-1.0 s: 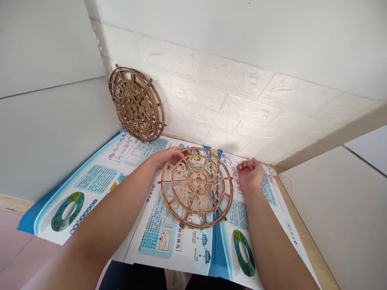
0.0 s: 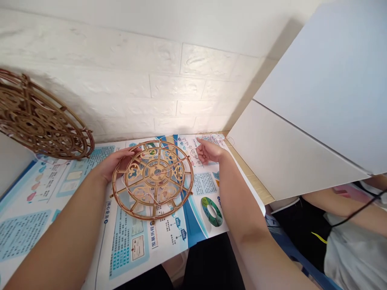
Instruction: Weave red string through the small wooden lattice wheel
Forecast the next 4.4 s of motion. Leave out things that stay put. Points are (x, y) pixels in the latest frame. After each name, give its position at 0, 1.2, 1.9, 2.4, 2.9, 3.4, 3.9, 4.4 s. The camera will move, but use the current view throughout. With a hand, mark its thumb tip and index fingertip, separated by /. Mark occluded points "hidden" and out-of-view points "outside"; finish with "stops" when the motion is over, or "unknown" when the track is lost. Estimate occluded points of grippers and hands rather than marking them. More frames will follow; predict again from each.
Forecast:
small wooden lattice wheel: (155, 176) (153, 185) (157, 177) (158, 169) stops
thin red string: hidden (222, 137) (205, 134) (197, 149) (181, 151) (182, 151) (180, 157) (178, 179)
right hand: (196, 137)/(201, 151) (220, 128)/(209, 130) (201, 131)/(199, 132) (200, 149)/(207, 145) (184, 153)/(199, 150) (185, 153)/(197, 151) (194, 154)/(206, 148) (189, 174)/(200, 164)

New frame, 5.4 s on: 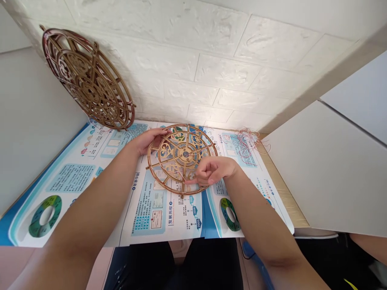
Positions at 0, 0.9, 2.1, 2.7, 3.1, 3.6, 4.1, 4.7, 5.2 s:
right hand: (210, 185)/(216, 174) (215, 178)/(214, 173) (213, 177)/(211, 175) (213, 177)/(212, 175) (214, 175)/(212, 176) (222, 176)/(212, 178) (230, 175)/(216, 179) (219, 170)/(209, 178) (223, 159)/(212, 169)

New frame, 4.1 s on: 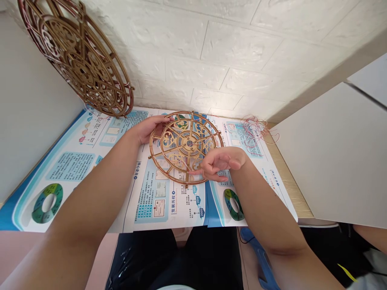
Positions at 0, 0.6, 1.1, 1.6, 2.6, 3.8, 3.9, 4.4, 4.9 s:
small wooden lattice wheel: (187, 145) (187, 144) (190, 141) (180, 133) stops
thin red string: (187, 172) (188, 173) (195, 167) (194, 149) (193, 157) stops
left hand: (172, 121)/(175, 121) (172, 121)/(175, 120) (171, 122)/(175, 118) (159, 107)/(170, 108) (161, 109)/(167, 111) stops
right hand: (242, 165)/(222, 169) (230, 160)/(215, 168) (234, 147)/(218, 159) (195, 150)/(198, 150) (197, 159)/(197, 160) (197, 155)/(193, 160) (197, 154)/(192, 157) (198, 154)/(192, 158) (195, 156)/(192, 161)

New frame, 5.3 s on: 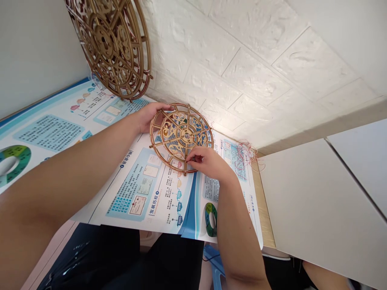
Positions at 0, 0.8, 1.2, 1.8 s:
right hand: (191, 162)/(186, 165) (192, 160)/(184, 164) (175, 159)/(169, 146) (169, 163)/(166, 148)

